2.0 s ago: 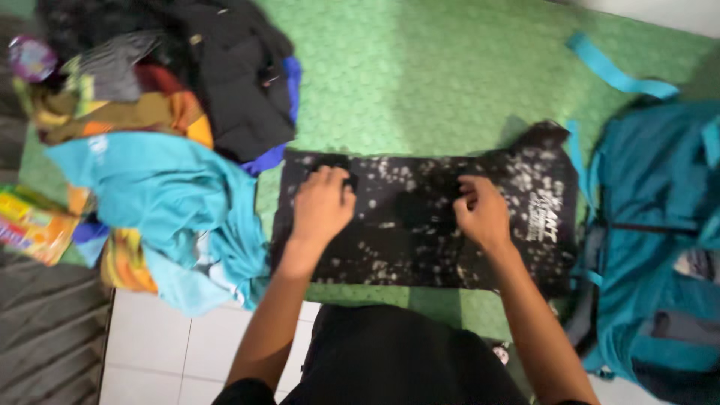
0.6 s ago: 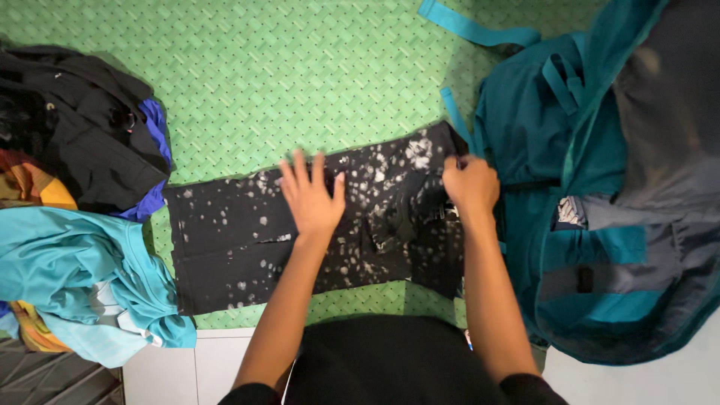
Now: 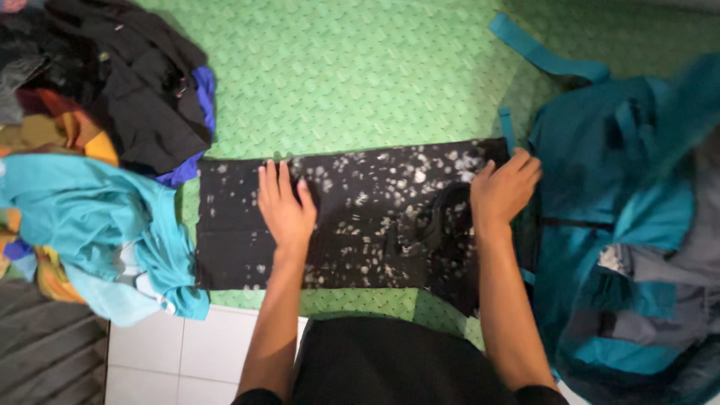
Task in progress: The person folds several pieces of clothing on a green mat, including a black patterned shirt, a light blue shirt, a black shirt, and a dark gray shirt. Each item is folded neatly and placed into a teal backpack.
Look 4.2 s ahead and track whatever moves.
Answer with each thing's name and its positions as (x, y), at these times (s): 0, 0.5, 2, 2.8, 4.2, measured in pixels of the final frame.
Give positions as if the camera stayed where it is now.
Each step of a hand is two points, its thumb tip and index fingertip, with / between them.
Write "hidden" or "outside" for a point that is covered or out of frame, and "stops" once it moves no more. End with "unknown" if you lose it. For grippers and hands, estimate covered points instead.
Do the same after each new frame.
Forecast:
left hand: (303, 178)/(283, 158) (255, 174)/(229, 150) (412, 213)/(395, 173) (409, 211)/(389, 169) (396, 181)/(389, 167)
right hand: (490, 162)/(512, 153) (381, 164)/(385, 134) (487, 190)/(501, 185) (486, 174)/(495, 177) (441, 196)/(456, 165)

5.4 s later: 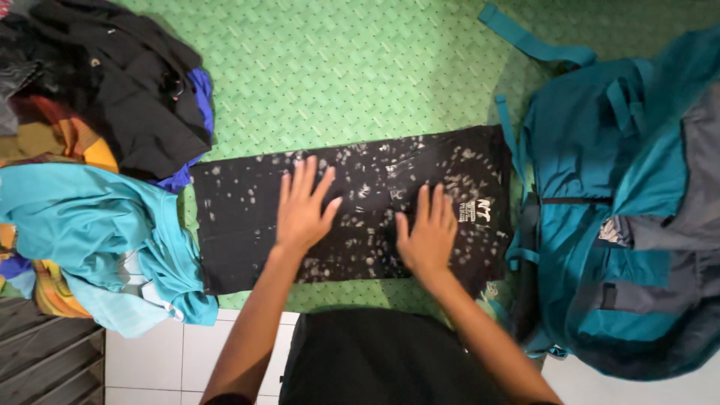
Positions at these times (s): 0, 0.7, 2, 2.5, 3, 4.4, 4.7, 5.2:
black patterned shirt: (356, 211) (359, 166) (380, 200) (374, 236) (379, 235) (371, 207) (373, 204) (367, 253)
left hand: (341, 199)/(335, 168) (334, 217)/(325, 191) (327, 318)/(362, 303) (328, 318)/(333, 309) (334, 258)/(331, 252) (372, 223)/(370, 181) (336, 287)/(348, 246) (328, 249)/(321, 258)
right hand: (401, 214)/(429, 185) (382, 162)/(386, 133) (401, 338)/(386, 302) (417, 324)/(413, 304) (431, 265)/(430, 256) (392, 185)/(405, 154) (387, 293)/(383, 244) (408, 251)/(417, 257)

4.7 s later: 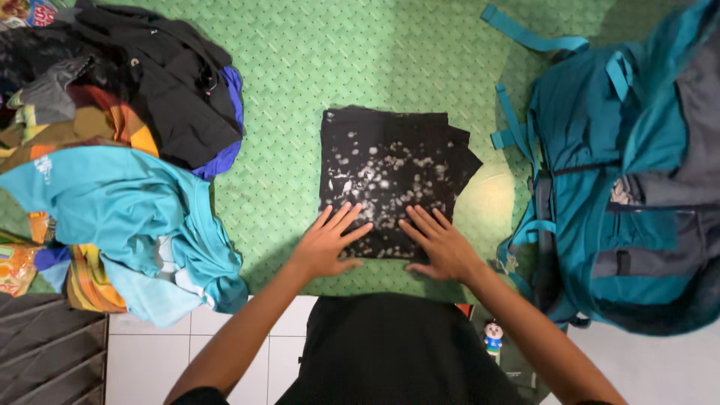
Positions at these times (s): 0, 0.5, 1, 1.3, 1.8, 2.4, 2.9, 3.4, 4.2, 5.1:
black patterned shirt: (390, 183) (387, 230) (387, 219) (382, 221) (385, 214) (376, 207) (415, 230) (646, 310) (627, 285) (652, 298)
left hand: (360, 265)/(369, 224) (351, 227)/(343, 239) (330, 208)/(324, 191) (338, 206)/(330, 190) (373, 224)/(368, 190) (332, 201)/(306, 188) (377, 210)/(363, 178) (608, 294)/(609, 268) (565, 285)/(591, 253) (624, 361)/(615, 329)
right hand: (408, 267)/(402, 220) (425, 228)/(433, 236) (428, 197)/(429, 186) (426, 195)/(433, 185) (390, 214)/(396, 184) (421, 201)/(452, 191) (469, 231)/(486, 223) (711, 318)/outside (699, 288)/outside (713, 346)/outside

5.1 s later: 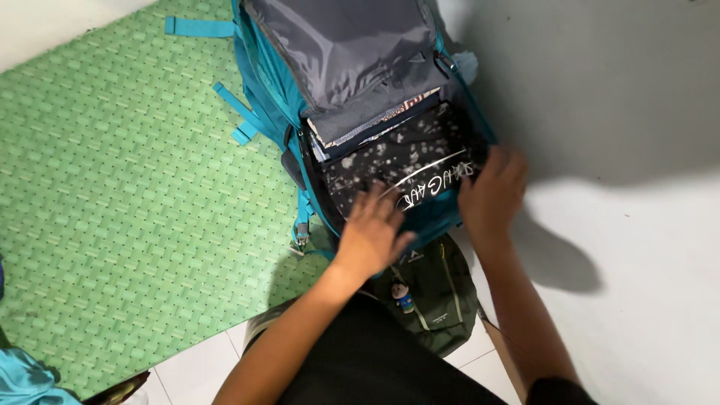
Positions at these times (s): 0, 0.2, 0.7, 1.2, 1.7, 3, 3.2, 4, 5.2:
black patterned shirt: (399, 166) (398, 170) (393, 160) (390, 148) stops
light blue shirt: (25, 380) (25, 380) (25, 380) (25, 380) (25, 380) (84, 297) (119, 281) (168, 256) (146, 220)
left hand: (409, 237)/(397, 212) (416, 251)/(420, 236) (389, 209)/(368, 179) (389, 208)/(376, 181) (110, 317)/(98, 305) outside outside outside outside
right hand: (469, 176)/(495, 145) (488, 175)/(503, 152) (412, 163)/(433, 129) (411, 161)/(427, 125) (151, 293)/(137, 286) outside outside (61, 284)/(81, 276) outside

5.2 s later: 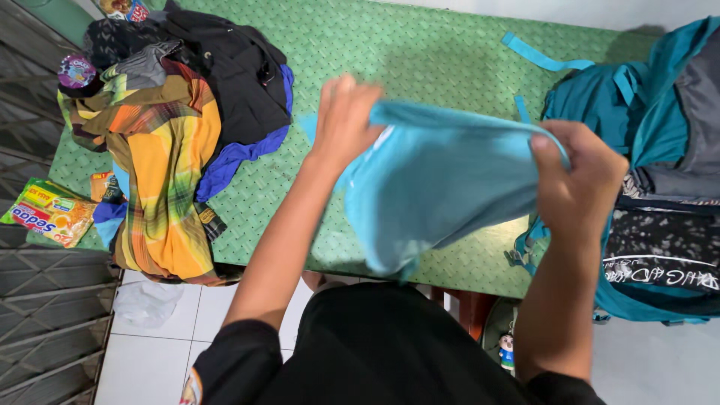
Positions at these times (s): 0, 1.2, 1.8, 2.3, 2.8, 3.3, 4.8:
light blue shirt: (433, 174) (399, 213) (402, 211) (404, 253) (405, 244) (411, 191) (402, 158)
left hand: (389, 125)/(384, 101) (360, 162)/(357, 146) (338, 159)/(327, 156) (273, 209)/(273, 200) (300, 199)/(299, 192) (349, 110)/(347, 104) (381, 229)/(365, 196)
right hand: (540, 136)/(539, 130) (453, 187)/(474, 180) (504, 190)/(507, 188) (535, 251)/(542, 242) (534, 247)/(535, 243) (525, 132)/(530, 121) (433, 227)/(440, 195)

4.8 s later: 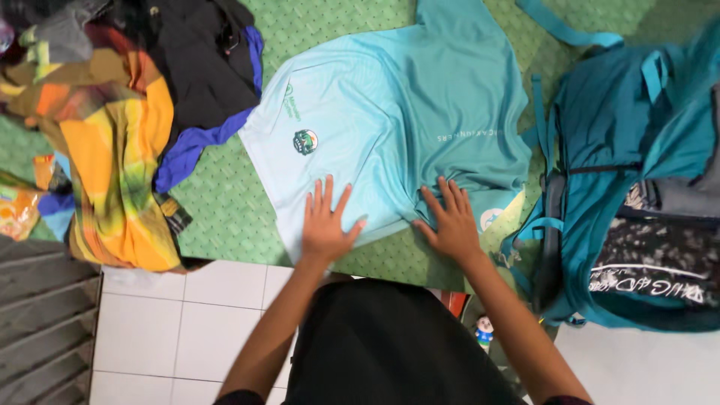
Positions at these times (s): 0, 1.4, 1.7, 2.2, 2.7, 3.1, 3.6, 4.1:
light blue shirt: (388, 141) (367, 143) (358, 139) (371, 136) (384, 146) (390, 158) (380, 165) (388, 166)
left hand: (360, 221)/(344, 185) (237, 212)/(228, 203) (232, 211)/(225, 197) (319, 197)/(309, 180) (375, 212)/(365, 173) (413, 193)/(409, 171) (449, 159)/(450, 144) (451, 166)/(453, 158)
right hand: (417, 220)/(425, 187) (424, 150)/(420, 123) (377, 174)/(376, 164) (476, 185)/(492, 163) (503, 197)/(514, 194) (494, 191)/(508, 179) (493, 168)/(497, 164) (525, 157)/(520, 151)

